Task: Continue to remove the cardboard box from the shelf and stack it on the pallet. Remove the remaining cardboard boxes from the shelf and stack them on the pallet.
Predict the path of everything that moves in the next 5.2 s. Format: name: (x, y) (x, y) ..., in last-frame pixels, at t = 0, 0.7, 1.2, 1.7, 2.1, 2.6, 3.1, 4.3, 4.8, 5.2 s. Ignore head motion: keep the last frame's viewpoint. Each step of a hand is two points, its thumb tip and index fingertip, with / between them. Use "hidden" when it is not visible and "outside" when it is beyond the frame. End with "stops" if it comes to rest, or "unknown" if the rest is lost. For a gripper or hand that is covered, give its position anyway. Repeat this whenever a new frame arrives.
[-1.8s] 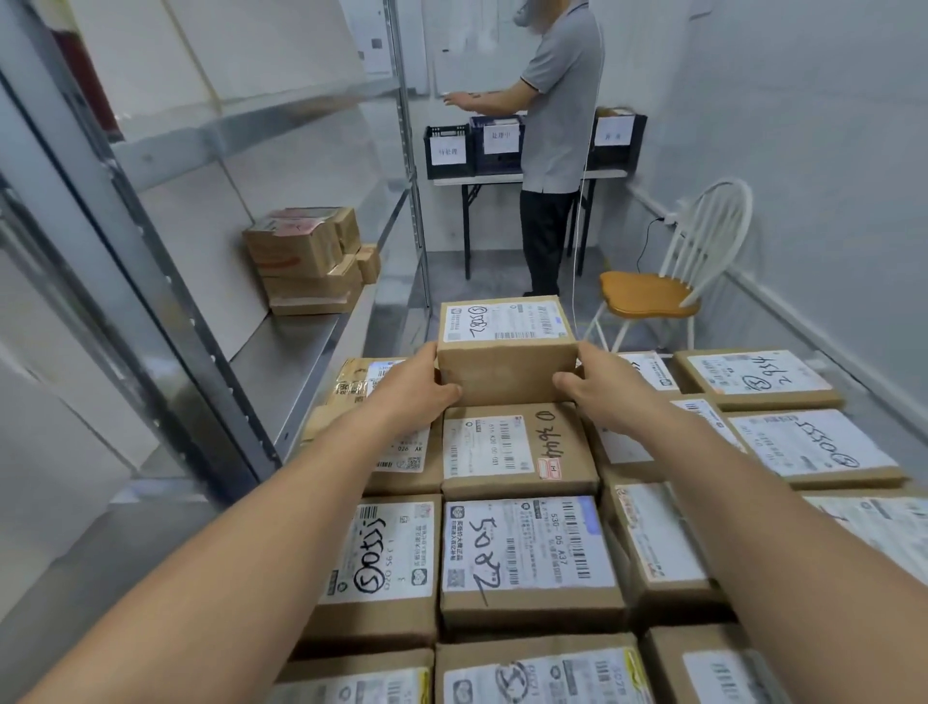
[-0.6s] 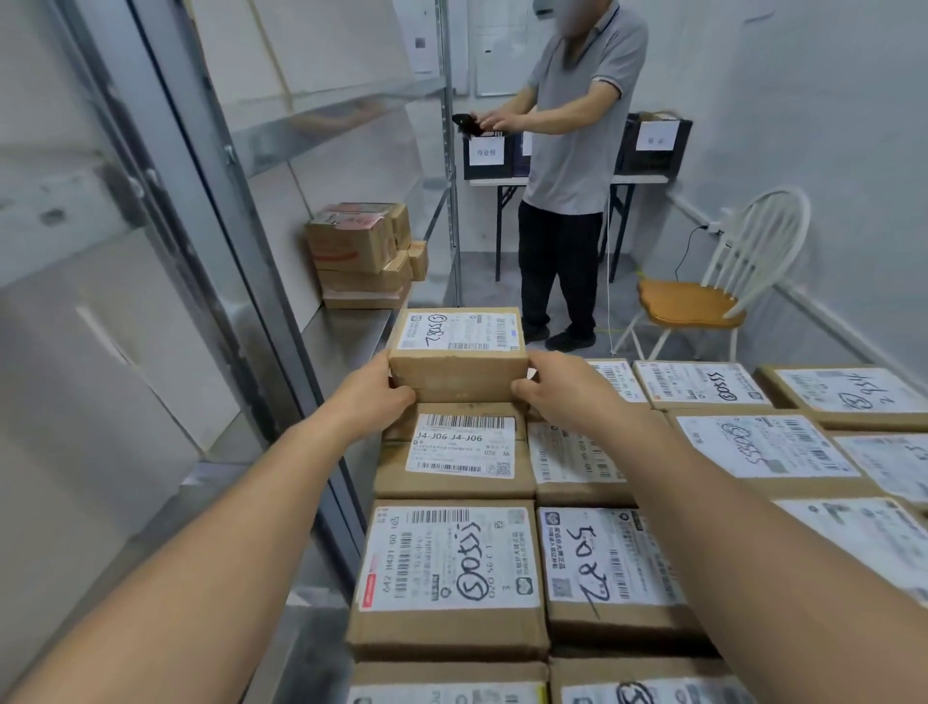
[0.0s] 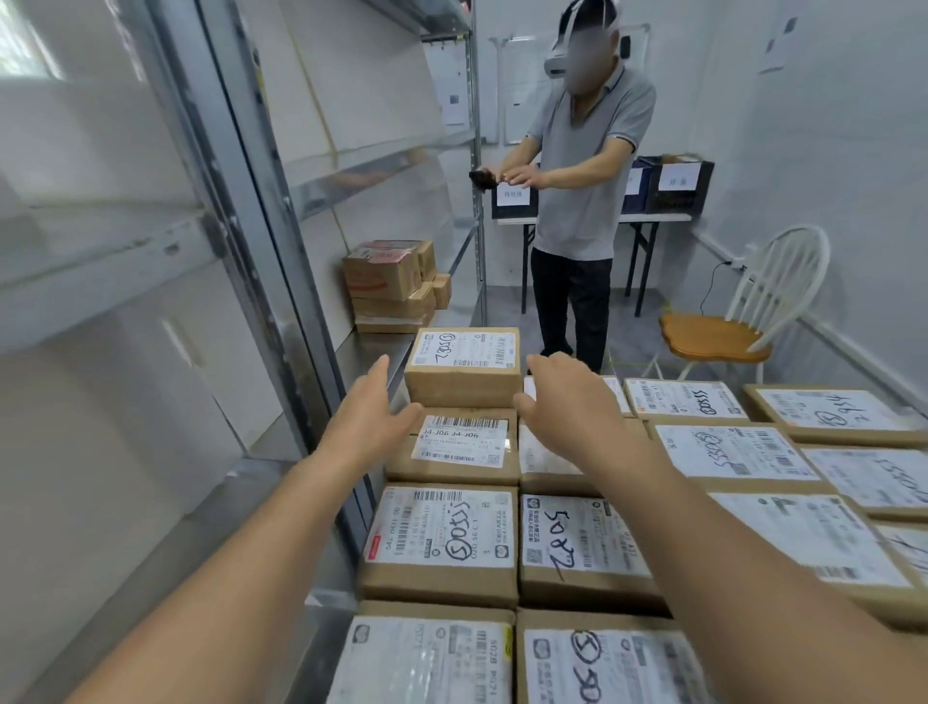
left hand: (420, 399)/(382, 347) outside/(198, 621) unknown
right hand: (519, 382)/(528, 371) (330, 689)/(320, 619) unknown

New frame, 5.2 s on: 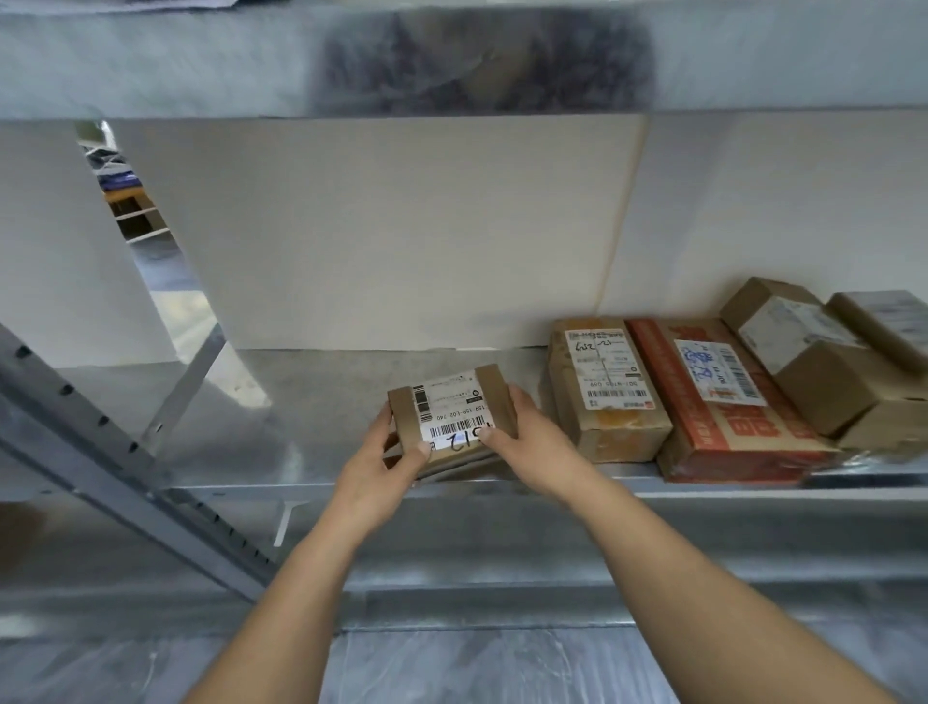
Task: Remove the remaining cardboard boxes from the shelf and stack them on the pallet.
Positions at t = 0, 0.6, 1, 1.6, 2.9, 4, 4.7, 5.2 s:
small brown box marked 1512: (451, 418) (500, 452) (772, 514) outside outside hidden hidden hidden
left hand: (433, 442)/(404, 389) (476, 521)/(423, 415) (748, 598)/(707, 467) outside outside unknown
right hand: (481, 429)/(495, 391) (541, 506)/(582, 406) (835, 591)/(889, 463) outside outside unknown

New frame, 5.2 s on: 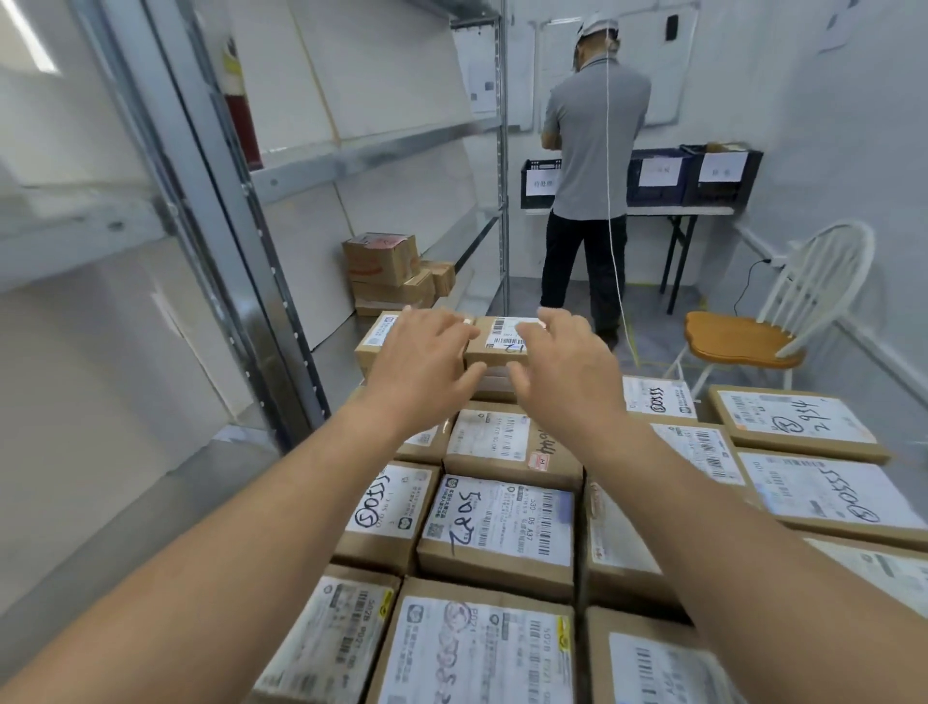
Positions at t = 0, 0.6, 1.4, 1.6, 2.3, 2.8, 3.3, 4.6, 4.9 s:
left hand: (484, 355)/(476, 321) (291, 452)/(258, 375) unknown
right hand: (519, 369)/(529, 339) (323, 463)/(322, 401) outside unknown

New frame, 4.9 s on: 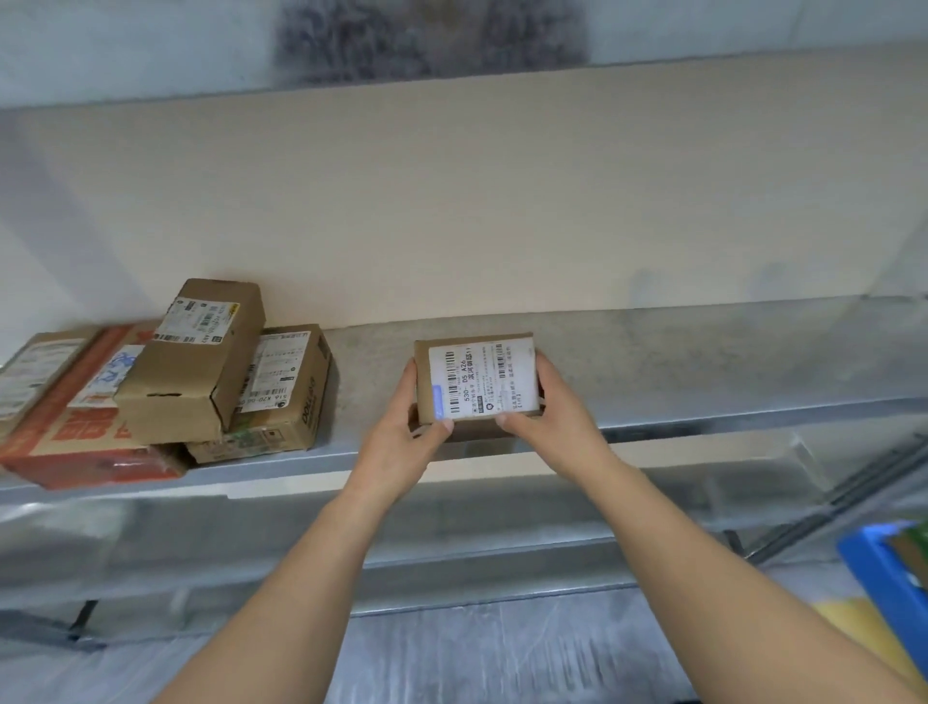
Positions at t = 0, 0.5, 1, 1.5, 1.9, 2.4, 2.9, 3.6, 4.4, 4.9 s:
small brown box with blue-patched white label: (477, 382) (543, 399) (854, 456) hidden hidden hidden hidden hidden hidden hidden
left hand: (451, 424)/(421, 350) (497, 435)/(481, 354) (767, 491)/(772, 391) unknown
right hand: (499, 418)/(507, 354) (550, 451)/(600, 372) (867, 543)/outside unknown

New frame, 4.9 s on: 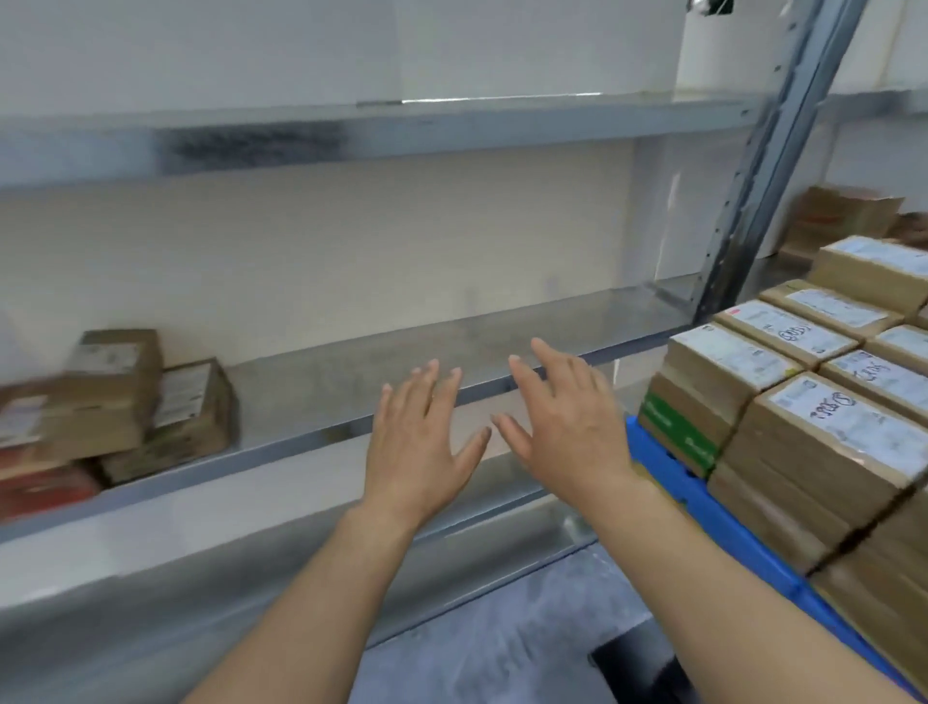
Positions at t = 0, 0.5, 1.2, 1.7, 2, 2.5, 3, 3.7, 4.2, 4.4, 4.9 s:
long narrow brown box with yellow-marked label: (104, 392) (104, 392) (104, 392) (107, 398) (108, 398) (153, 370) (280, 361) (590, 339) (818, 352) (883, 347) outside
left hand: (486, 426)/(452, 380) (182, 510)/(153, 452) (77, 427)/(13, 396) (47, 403)/(33, 396) (37, 409)/(36, 388) (92, 441)/(86, 371) (219, 441)/(210, 356) (537, 426)/(545, 329) (767, 449)/(777, 341) (809, 434)/(837, 334) outside
right hand: (499, 412)/(522, 371) (219, 493)/(251, 438) (108, 414)/(121, 366) (93, 399)/(121, 399) (90, 405)/(98, 402) (126, 432)/(122, 372) (236, 445)/(257, 364) (554, 436)/(604, 347) (799, 458)/(871, 374) (853, 449)/outside outside

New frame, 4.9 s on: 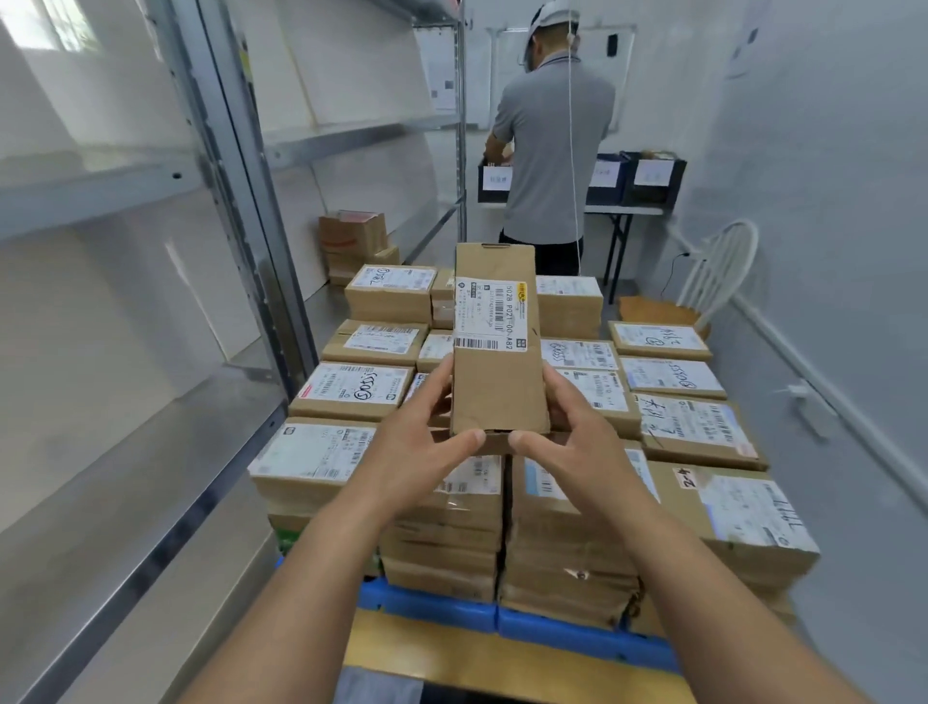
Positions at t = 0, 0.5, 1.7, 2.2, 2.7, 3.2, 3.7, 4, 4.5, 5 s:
long narrow brown box with yellow-marked label: (497, 341) (388, 336) (339, 340) (352, 338) (352, 338) (352, 338) hidden hidden hidden hidden
left hand: (481, 429)/(457, 338) (364, 376)/(354, 326) (312, 357)/(298, 322) (262, 410)/(239, 367) outside/(205, 625) outside unknown
right hand: (508, 436)/(525, 355) (389, 381)/(405, 328) (321, 364)/(345, 327) (320, 398)/(334, 358) (278, 683)/(282, 614) outside unknown

